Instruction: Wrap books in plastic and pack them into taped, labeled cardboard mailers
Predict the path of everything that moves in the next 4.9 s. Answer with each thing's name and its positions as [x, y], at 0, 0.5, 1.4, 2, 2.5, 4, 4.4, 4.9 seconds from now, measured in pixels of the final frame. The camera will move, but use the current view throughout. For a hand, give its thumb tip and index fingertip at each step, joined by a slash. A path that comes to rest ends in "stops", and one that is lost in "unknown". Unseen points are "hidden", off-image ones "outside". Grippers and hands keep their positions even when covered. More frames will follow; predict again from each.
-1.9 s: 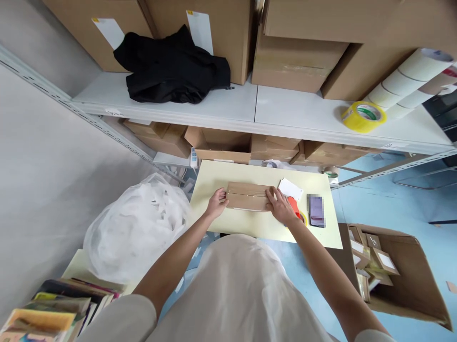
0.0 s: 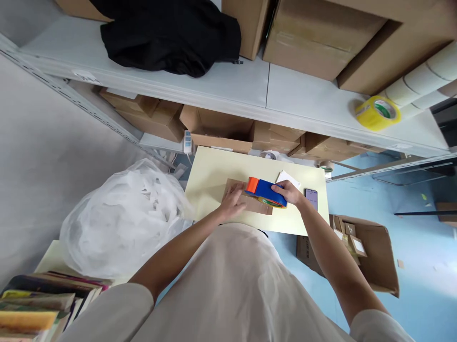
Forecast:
small cardboard mailer box: [247, 199] [245, 198] [245, 198] [245, 198] [248, 197] [242, 189] [248, 188] [240, 191]
blue and orange tape dispenser: [266, 193] [268, 194] [267, 197] [266, 197] [269, 196] [280, 201] [287, 194] [293, 203]
left hand: [247, 203]/[245, 184] [251, 187]/[251, 190] [219, 186]/[218, 188] [220, 189]/[215, 183] [244, 212]/[238, 181] [260, 212]/[261, 202] [267, 202]/[265, 180] [216, 183]/[216, 178]
right hand: [270, 189]/[276, 196] [274, 191]/[278, 199] [269, 194]/[282, 201] [268, 194]/[280, 201] [272, 193]/[284, 200] [270, 198]/[275, 198] [290, 198]/[291, 202] [284, 214]/[287, 203]

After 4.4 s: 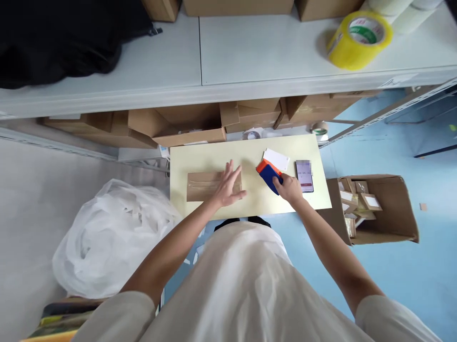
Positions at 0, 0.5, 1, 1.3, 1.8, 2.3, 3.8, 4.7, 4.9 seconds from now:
small cardboard mailer box: [213, 186] [216, 185] [218, 183] [225, 184] [226, 179] [224, 181] [217, 181] stops
blue and orange tape dispenser: [270, 175] [280, 183] [279, 186] [279, 186] [279, 186] [280, 183] [271, 206] [276, 190] [271, 205]
left hand: [246, 192]/[240, 168] [189, 184]/[192, 177] [203, 198]/[197, 181] [201, 184]/[200, 180] [204, 182]/[203, 180] [227, 185]/[222, 166] [270, 188]/[266, 188] [265, 176]/[263, 174] [254, 173]/[253, 172]
right hand: [273, 179]/[277, 182] [272, 196]/[274, 183] [239, 197]/[243, 179] [246, 180]/[245, 177] [246, 180]/[247, 175] [264, 185]/[269, 178] [280, 214]/[275, 212] [284, 189]/[276, 198] [277, 200]/[269, 208]

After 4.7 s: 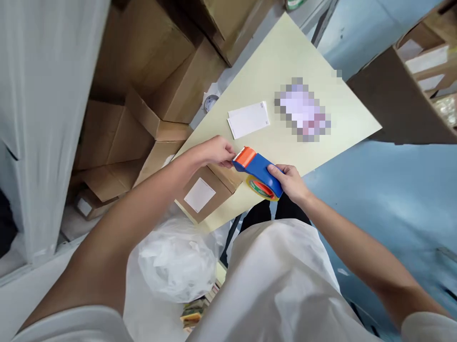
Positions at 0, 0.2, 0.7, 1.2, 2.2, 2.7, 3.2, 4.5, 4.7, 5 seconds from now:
small cardboard mailer box: [207, 188] [207, 188] [208, 195] [208, 193] [207, 188] [208, 188] [200, 183] stops
blue and orange tape dispenser: [258, 173] [268, 190] [259, 205] [254, 208] [226, 166] [270, 195] [231, 160] [218, 162] [226, 166] [260, 203]
left hand: [237, 161]/[234, 160] [227, 161]/[225, 161] [223, 174]/[224, 169] unknown
right hand: [268, 167]/[268, 180] [273, 179]/[270, 191] [264, 195]/[260, 206] [260, 200]/[257, 211] [225, 159]/[226, 154] [276, 201]/[262, 180] [240, 169]/[229, 153] [226, 169]/[216, 156] [234, 173]/[222, 156] [262, 209]/[251, 187]

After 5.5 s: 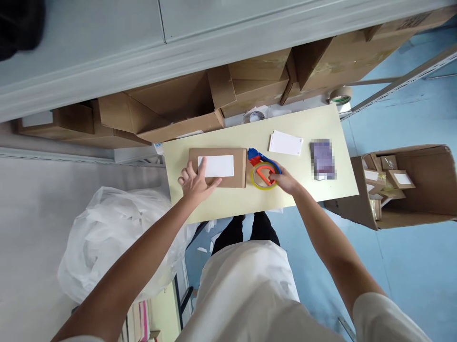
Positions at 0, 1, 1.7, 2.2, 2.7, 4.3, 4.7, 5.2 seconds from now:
small cardboard mailer box: [218, 168] [211, 170] [214, 175] [213, 172] [214, 176] [224, 181] [224, 189] [229, 182]
blue and orange tape dispenser: [263, 170] [267, 195] [272, 191] [277, 187] [271, 191] outside stops
left hand: [220, 177]/[203, 158] [236, 171]/[225, 146] [239, 179]/[232, 153] [240, 176]/[231, 150] [212, 187]/[206, 171] [212, 206]/[203, 187] [197, 199]/[200, 193] [204, 188]/[204, 184]
right hand: [269, 179]/[263, 163] [275, 185]/[267, 182] unknown

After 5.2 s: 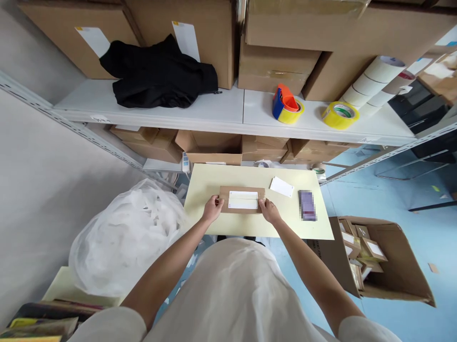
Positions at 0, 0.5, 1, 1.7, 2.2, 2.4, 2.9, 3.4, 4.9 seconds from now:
white shipping label: [282, 187] [282, 187] [282, 187] [277, 192] [281, 189] [284, 187] [275, 177] [278, 188] [276, 188]
left hand: [222, 200]/[221, 198] [231, 208]/[231, 201] [246, 201]/[245, 197] [276, 193]/[272, 189] [277, 187]/[272, 188] [282, 180]/[279, 185] [271, 169]/[269, 165] [285, 180]/[282, 185] [283, 175]/[280, 178]
right hand: [261, 200]/[261, 203] [258, 208]/[256, 201] [269, 205]/[263, 195] [285, 198]/[277, 195] [284, 192]/[282, 194] [285, 191]/[283, 190] [291, 180]/[287, 183] [289, 183]/[285, 185] [291, 184]/[288, 174]

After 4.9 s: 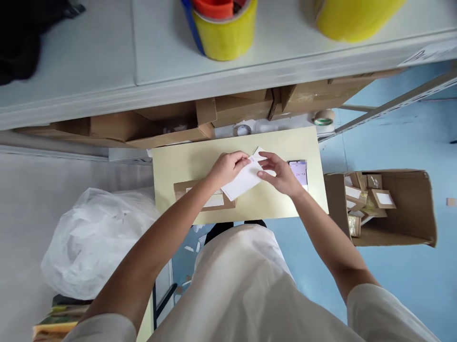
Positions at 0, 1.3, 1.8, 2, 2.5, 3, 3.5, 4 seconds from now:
white shipping label: [243, 179] [139, 290] [118, 295] [107, 294] [126, 296] [122, 298] [137, 300] [137, 297]
left hand: [248, 161]/[249, 162] [152, 261]/[162, 254] [162, 272]/[170, 266] [165, 273]/[175, 264] [173, 274]/[183, 266] [172, 278]/[184, 267] [176, 275]/[187, 268] [178, 270]/[187, 265]
right hand: [259, 175]/[259, 156] [174, 268]/[161, 264] [171, 275]/[168, 268] [170, 275]/[168, 270] [181, 272]/[179, 268] [182, 271]/[179, 266] [188, 270]/[182, 263] [188, 270]/[181, 264]

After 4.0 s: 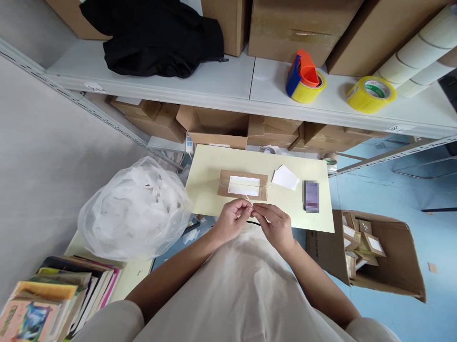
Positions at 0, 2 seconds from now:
white shipping label: [249, 201] [265, 195]
right hand: [255, 214]/[249, 210] [277, 197]/[275, 203]

